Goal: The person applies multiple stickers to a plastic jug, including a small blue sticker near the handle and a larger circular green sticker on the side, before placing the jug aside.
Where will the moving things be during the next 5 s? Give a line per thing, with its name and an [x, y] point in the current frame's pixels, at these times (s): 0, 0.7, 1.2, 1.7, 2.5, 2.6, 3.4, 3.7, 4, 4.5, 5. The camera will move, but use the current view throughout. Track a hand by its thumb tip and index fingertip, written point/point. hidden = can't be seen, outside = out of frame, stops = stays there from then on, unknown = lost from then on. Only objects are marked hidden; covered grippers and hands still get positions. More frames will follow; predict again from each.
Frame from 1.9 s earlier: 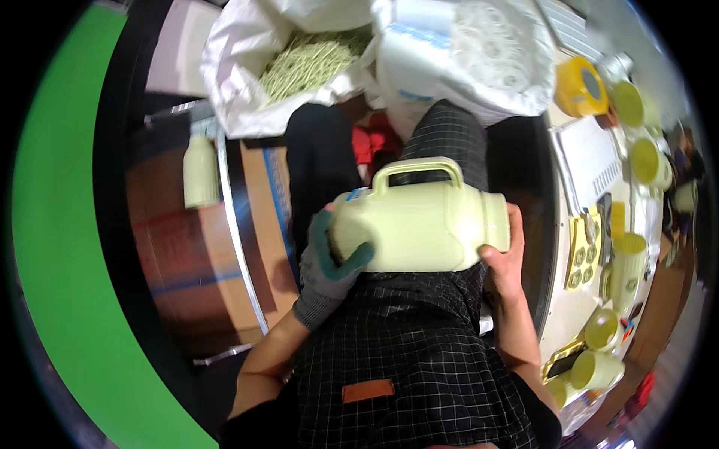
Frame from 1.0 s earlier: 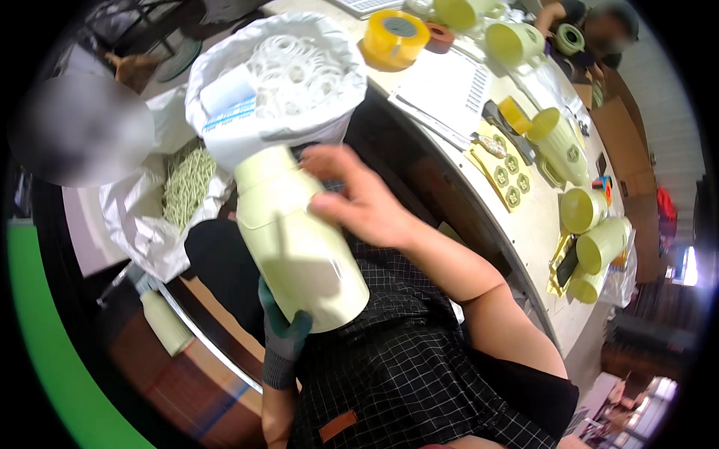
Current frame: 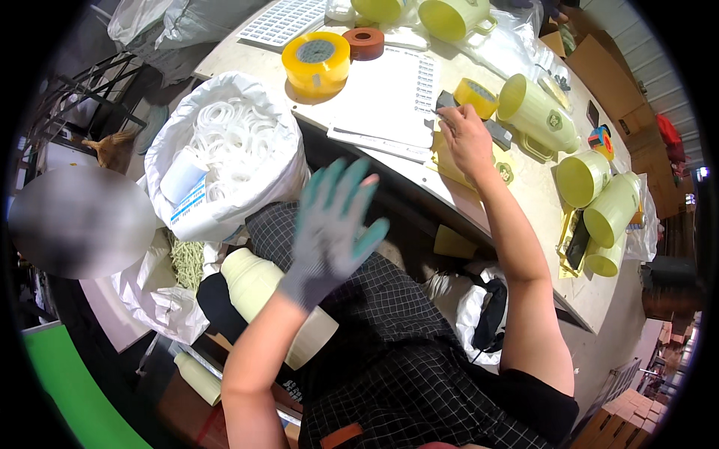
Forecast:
pale green plastic jug: [270, 301] [270, 301] [271, 304] [281, 310] [286, 305] [286, 305] [281, 319] [268, 297] stops
small knife with wrapped handle: [446, 117] [443, 108] [307, 268] [287, 303] [297, 272] [292, 281] [305, 276] [479, 186] [494, 172] [493, 177] [382, 209]
round green flower sticker: hidden hidden hidden hidden hidden hidden hidden hidden [488, 193] [475, 178] [361, 239]
left hand: [377, 227]/[366, 180] [427, 181]/[420, 140] [308, 325]/[289, 316] [307, 339]/[286, 334] [301, 333]/[288, 317] [302, 332]/[288, 317] [224, 280]/[210, 269] [326, 230]/[314, 203] [464, 182]/[458, 162] [463, 198]/[463, 158] [399, 316]/[401, 288]
right hand: [441, 125]/[441, 115] [437, 114]/[430, 101] [316, 275]/[292, 266] [302, 304]/[274, 303] [322, 273]/[295, 263] [314, 285]/[286, 276] [327, 263]/[316, 252] [473, 185]/[474, 186] [494, 171]/[500, 175] [482, 180]/[498, 181] [367, 216]/[388, 209]

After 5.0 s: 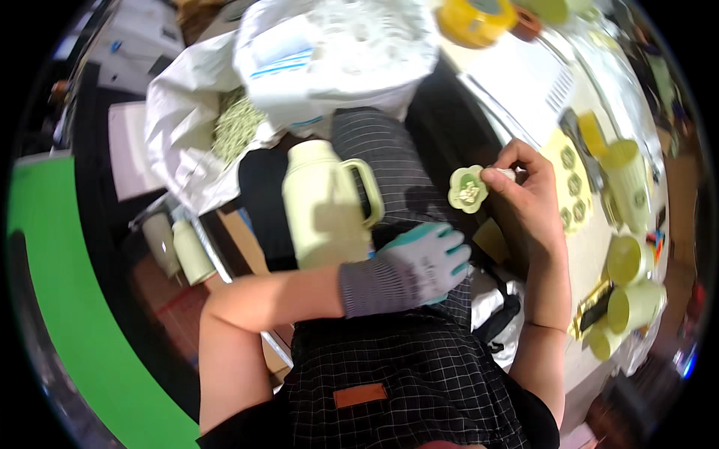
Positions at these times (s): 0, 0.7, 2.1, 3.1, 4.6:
pale green plastic jug: [326, 211] [340, 218] [619, 100] stops
pale green plastic jug: [192, 251] [192, 251] [192, 251] [246, 195] [246, 233]
small knife with wrapped handle: [502, 174] [330, 190] hidden [554, 145] [554, 145]
round green flower sticker: [467, 189] [318, 221] hidden [649, 124] [649, 124]
left hand: [443, 281]/[461, 255] [338, 270]/[327, 241] [301, 227]/[264, 204] [271, 258]/[256, 251] [263, 253]/[206, 247]
right hand: [481, 172]/[499, 177] [322, 205]/[344, 186] [570, 112]/[584, 105] [282, 170]/[279, 138] [253, 255]/[219, 210]

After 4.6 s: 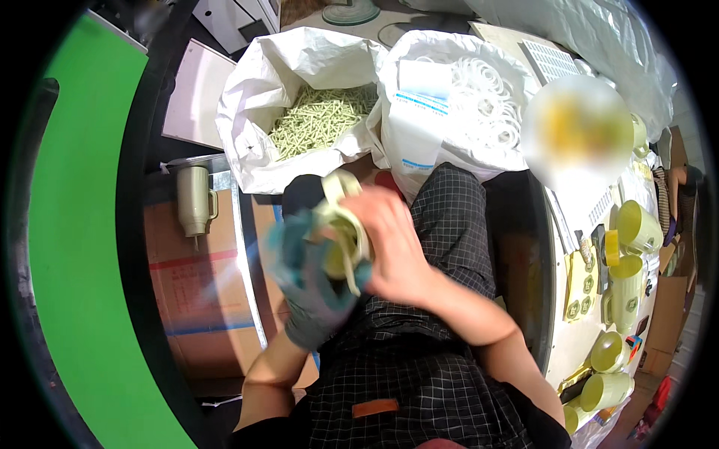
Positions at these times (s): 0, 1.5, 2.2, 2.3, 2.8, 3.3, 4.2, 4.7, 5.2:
pale green plastic jug: [343, 233] [433, 257] [418, 243] [412, 248] [413, 241] [409, 241] [412, 248] stops
white plastic ring: hidden [446, 210] [420, 244] [413, 248] [417, 243] [412, 246] [419, 250] stops
white strip of blue barcode labels: [420, 114] [420, 114] [420, 114] [420, 114] [420, 114] [420, 114] [420, 114] [417, 133] [422, 123]
left hand: [367, 261]/[320, 231] [421, 282]/[409, 233] [414, 277]/[408, 251] [412, 277]/[405, 254] [423, 276]/[402, 250] [416, 273]/[403, 237] [410, 196]/[396, 154] [395, 177]/[393, 154] [403, 175]/[401, 160]
right hand: [343, 258]/[343, 201] [445, 199]/[443, 179] [428, 286]/[429, 259] [428, 290]/[427, 263] [437, 274]/[432, 248] [421, 287]/[424, 265] [429, 288]/[440, 254] [424, 179]/[426, 166] [421, 175]/[426, 163]

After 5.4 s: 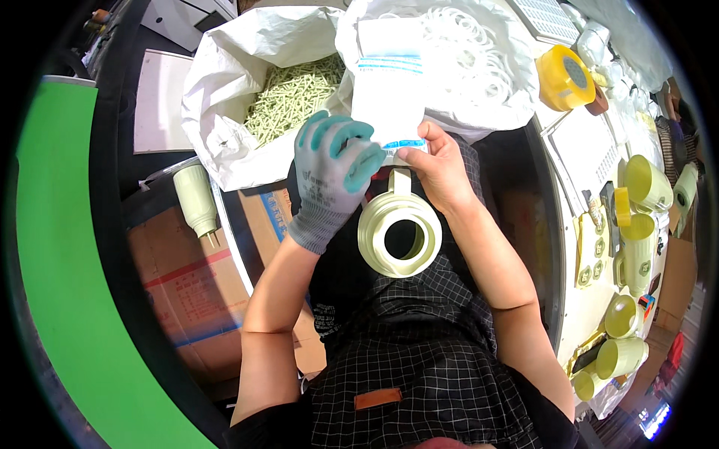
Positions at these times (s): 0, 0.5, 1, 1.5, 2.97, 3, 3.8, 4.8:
pale green plastic jug: [399, 233] [408, 249] [401, 246] [399, 249] [420, 201] [420, 201] [420, 201] [397, 234]
small knife with wrapped handle: [593, 211] [593, 211] [593, 211] [593, 211] [589, 274] [586, 274] [596, 299] [445, 206]
small blue barcode sticker: [390, 148] [371, 186] [354, 220] [356, 221] hidden hidden hidden hidden
round green flower sticker: hidden hidden hidden hidden [579, 271] [579, 271] [582, 283] [422, 234]
left hand: [377, 159]/[371, 149] [430, 278]/[431, 269] [336, 227]/[337, 222] [327, 238]/[308, 221] [574, 267]/[585, 255] [574, 265]/[585, 253] [562, 270]/[587, 249] [390, 284]/[385, 253]
right hand: [402, 149]/[408, 134] [465, 294]/[451, 256] [432, 315]/[457, 238] [438, 317]/[456, 239] [592, 271]/[591, 277] [591, 272]/[591, 278] [591, 289]/[597, 297] [425, 215]/[452, 206]

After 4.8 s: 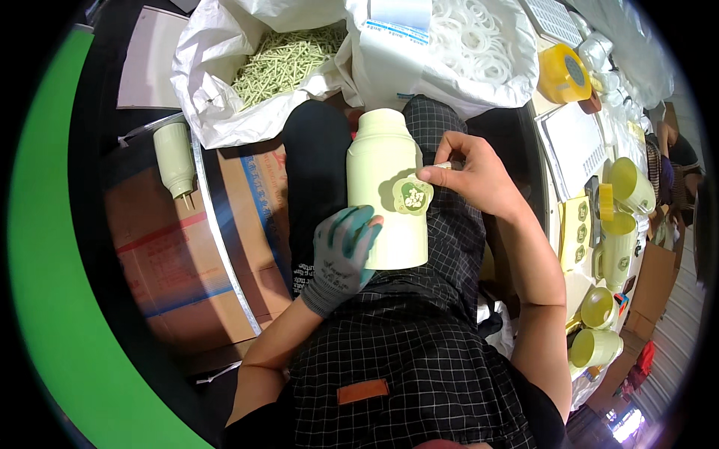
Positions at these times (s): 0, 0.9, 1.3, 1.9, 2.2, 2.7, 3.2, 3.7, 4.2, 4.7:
pale green plastic jug: [386, 193] [378, 212] [379, 216] [380, 216] [374, 194] [390, 194] [396, 189] [396, 189] [396, 189] [387, 201]
small knife with wrapped handle: [439, 167] [431, 195] [421, 192] [427, 192] [431, 175] [479, 168] [589, 198] [580, 186] [583, 182] [469, 193]
round green flower sticker: [412, 195] [404, 219] [394, 214] [394, 215] [394, 215] hidden hidden hidden hidden hidden
left hand: [373, 248]/[372, 213] [356, 268]/[366, 237] [360, 269]/[370, 245] [364, 269]/[386, 240] [394, 265]/[408, 255] [421, 266]/[437, 246] [545, 215]/[567, 187] [540, 207]/[558, 183] [537, 209]/[554, 185] [382, 229]/[388, 208]
right hand: [418, 174]/[445, 170] [410, 196]/[430, 200] [402, 193]/[423, 200] [401, 204]/[434, 188] [399, 173]/[424, 169] [478, 153]/[474, 168] [584, 189]/[589, 190] [574, 183]/[578, 183] [581, 179]/[586, 166] [444, 206]/[443, 183]

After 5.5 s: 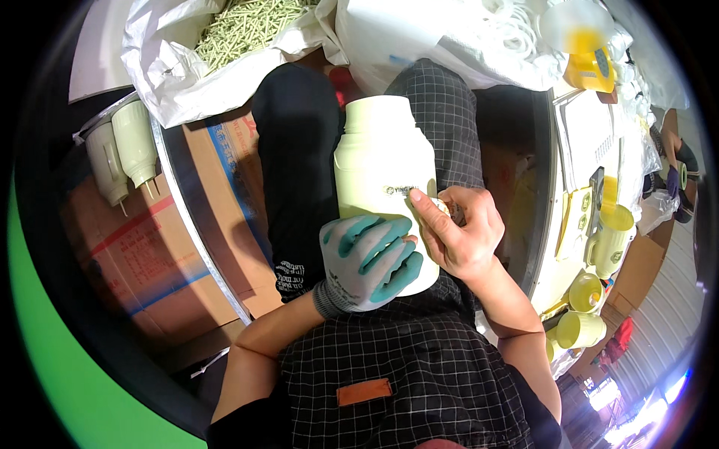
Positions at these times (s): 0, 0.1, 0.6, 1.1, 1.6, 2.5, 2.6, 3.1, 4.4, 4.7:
pale green plastic jug: [385, 185] [386, 186] [387, 184] [382, 181] [418, 196] hidden hidden hidden hidden hidden
pale green plastic jug: [135, 143] [135, 143] [135, 143] [135, 143] [135, 143] [135, 143] [135, 143] [135, 145] [367, 204] [340, 196]
small knife with wrapped handle: [439, 205] [439, 206] [438, 206] [403, 210] [465, 248] [594, 194] [593, 197] [587, 212] stops
small black text logo sticker: [400, 191] [398, 190] [394, 188] [385, 183] [443, 147] hidden hidden hidden hidden hidden
left hand: [407, 256]/[407, 240] [411, 257]/[411, 239] [415, 253]/[407, 223] [403, 240]/[392, 206] [348, 217]/[329, 162] [192, 167]/[176, 171] [166, 174]/[164, 184] [164, 160]/[142, 185] [383, 234]/[377, 202] [362, 219]/[342, 193]
right hand: [415, 214]/[411, 189] [407, 223]/[411, 188] [417, 214]/[410, 186] [413, 215]/[412, 178] [461, 243]/[478, 222] [583, 186]/[605, 191] [568, 172]/[591, 170] [492, 180]/[495, 154] [358, 218]/[377, 167] [331, 214]/[331, 155]

